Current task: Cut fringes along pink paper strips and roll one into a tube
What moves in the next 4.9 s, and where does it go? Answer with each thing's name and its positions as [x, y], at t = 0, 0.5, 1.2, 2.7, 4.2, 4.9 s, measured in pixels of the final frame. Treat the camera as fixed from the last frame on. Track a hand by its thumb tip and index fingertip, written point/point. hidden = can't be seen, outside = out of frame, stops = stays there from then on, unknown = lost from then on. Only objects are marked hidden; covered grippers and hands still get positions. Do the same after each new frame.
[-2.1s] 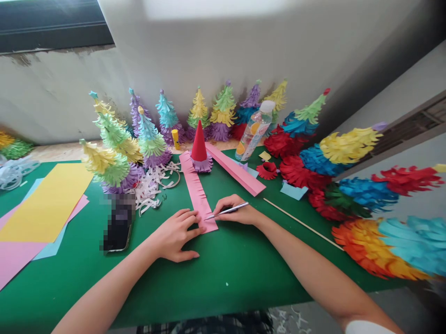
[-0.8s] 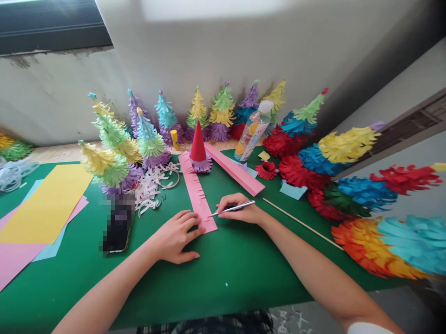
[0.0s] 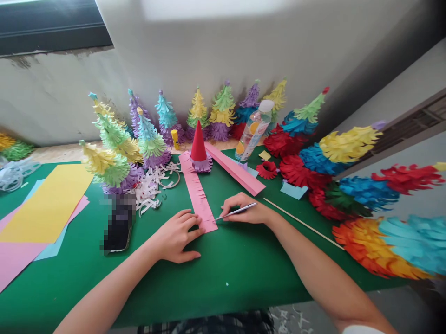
pink fringed paper strip: [197, 192] [196, 192] [196, 192] [196, 192] [196, 190] [185, 206]
silver craft knife: [238, 211] [235, 210] [230, 214] [224, 199] [223, 211] [221, 209]
left hand: [200, 256]/[205, 232] [199, 259]/[207, 232] [197, 261]/[206, 234] [198, 246]/[206, 233] [202, 225]/[199, 224] [160, 194]/[159, 197]
right hand: [223, 221]/[222, 219] [221, 220]/[220, 218] [217, 226]/[215, 223] [236, 195]/[220, 196] [205, 216]/[217, 212] [204, 232]/[216, 209]

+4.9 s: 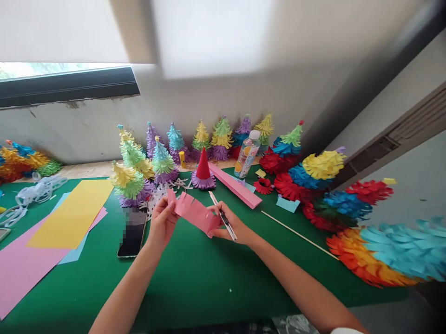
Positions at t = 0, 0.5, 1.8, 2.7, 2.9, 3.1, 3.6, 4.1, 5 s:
pink fringed paper strip: [193, 212] [183, 211] [206, 196] [204, 193] [204, 197] [203, 194] [207, 194] [206, 194] [203, 195]
long folded pink paper strip: [236, 186] [236, 186] [236, 186] [254, 149] [214, 193] [206, 238] [212, 251] stops
silver craft knife: [223, 216] [222, 217] [245, 194] [278, 196] [263, 209] [248, 222] [250, 189] [265, 191] [239, 149]
plastic drink bottle: [247, 155] [247, 155] [247, 155] [247, 155] [247, 155] [247, 155] [247, 155] [247, 155] [236, 147]
left hand: [174, 202]/[172, 204] [145, 190]/[143, 193] [173, 202]/[180, 203] [201, 211]/[199, 197] [186, 203]/[191, 194] [169, 199]/[176, 192] [181, 202]/[187, 197] [181, 201]/[187, 196] [183, 205]/[189, 199]
right hand: [209, 235]/[219, 217] [212, 238]/[220, 219] [244, 197]/[242, 190] [268, 188]/[270, 196] [253, 201]/[250, 208] [240, 218]/[234, 216] [248, 187]/[248, 187] [266, 192]/[262, 187] [231, 153]/[241, 146]

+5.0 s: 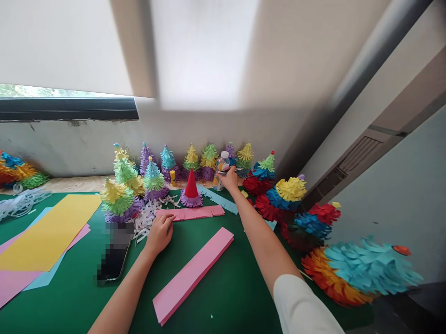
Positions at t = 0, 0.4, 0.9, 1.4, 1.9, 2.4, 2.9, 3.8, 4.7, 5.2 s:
pink fringed paper strip: [191, 213] [191, 213] [191, 214] [192, 213] [192, 213] [186, 213] [192, 201] [197, 201] stops
long folded pink paper strip: [195, 273] [195, 273] [195, 273] [195, 273] [195, 273] [195, 273] [195, 273] [200, 267] [212, 291] [214, 291]
silver craft knife: [224, 172] [221, 170] [226, 197] [231, 188] [242, 187] [217, 212] [218, 209] [210, 235] [206, 219] [212, 228]
red paper cone with purple fringe: [191, 189] [191, 189] [191, 189] [192, 187] [191, 178] stops
light blue fringed paper strip: [218, 199] [218, 199] [215, 198] [216, 189] [223, 187] [231, 191] stops
left hand: [170, 223]/[177, 217] [170, 224]/[176, 217] [173, 221]/[179, 213] [192, 191]/[187, 178] [190, 182]/[189, 173] [183, 227]/[189, 221] [187, 226]/[186, 216] [180, 302]/[182, 291] [204, 262]/[204, 239] [205, 261]/[202, 234]
right hand: [217, 174]/[227, 169] [215, 171]/[225, 167] [228, 202]/[224, 197] [235, 191]/[230, 187] [246, 189]/[243, 185] [217, 215]/[213, 213] [218, 209]/[215, 207] [208, 250]/[208, 241] [197, 223]/[203, 221] [202, 229]/[199, 220]

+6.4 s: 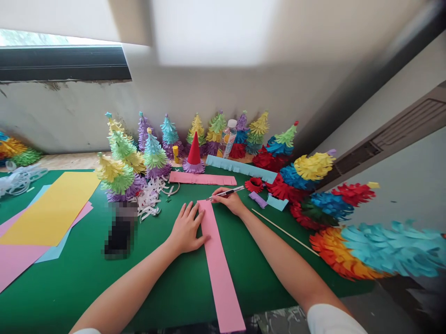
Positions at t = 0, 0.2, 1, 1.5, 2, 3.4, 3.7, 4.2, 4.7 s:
right hand: [212, 197]/[214, 195] [211, 201]/[212, 196] [206, 199]/[207, 197] [207, 201]/[208, 199] [208, 202]/[208, 201] [218, 201]/[221, 199] [211, 201]/[212, 198] [208, 203]/[208, 201] [208, 204]/[208, 202]

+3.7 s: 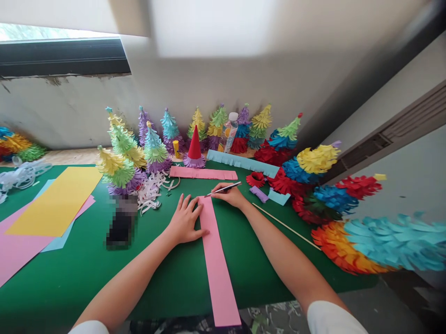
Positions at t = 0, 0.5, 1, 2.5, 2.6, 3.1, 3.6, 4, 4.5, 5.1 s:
silver craft knife: [225, 188] [221, 191] [221, 192] [235, 187] [233, 187] [222, 193] [221, 194] [222, 195] [228, 193] [237, 187]
right hand: [211, 195]/[212, 193] [207, 198]/[208, 195] [208, 198]/[208, 197] [222, 196]/[223, 193] [218, 194]/[220, 192] [208, 200]/[209, 198] [208, 201]/[209, 200] [209, 202]/[209, 200] [216, 201]/[216, 199] [223, 195]/[225, 192]

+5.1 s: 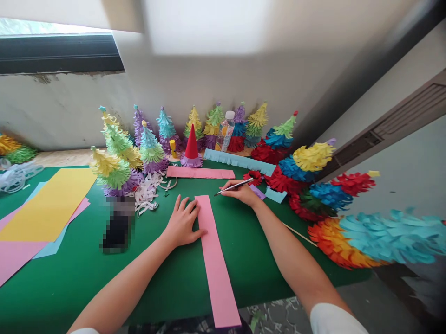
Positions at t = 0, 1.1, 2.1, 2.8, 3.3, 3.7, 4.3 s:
long folded pink paper strip: [215, 259] [212, 250] [211, 250] [211, 247] stops
silver craft knife: [235, 186] [218, 194] [230, 190] [220, 191] [219, 193] [223, 194] [232, 191]
right hand: [221, 194]/[223, 191] [206, 200]/[205, 199] [218, 199]/[218, 197] [206, 198]/[207, 196] [205, 201]/[206, 199] [210, 200]/[210, 199] [219, 200]/[220, 198]

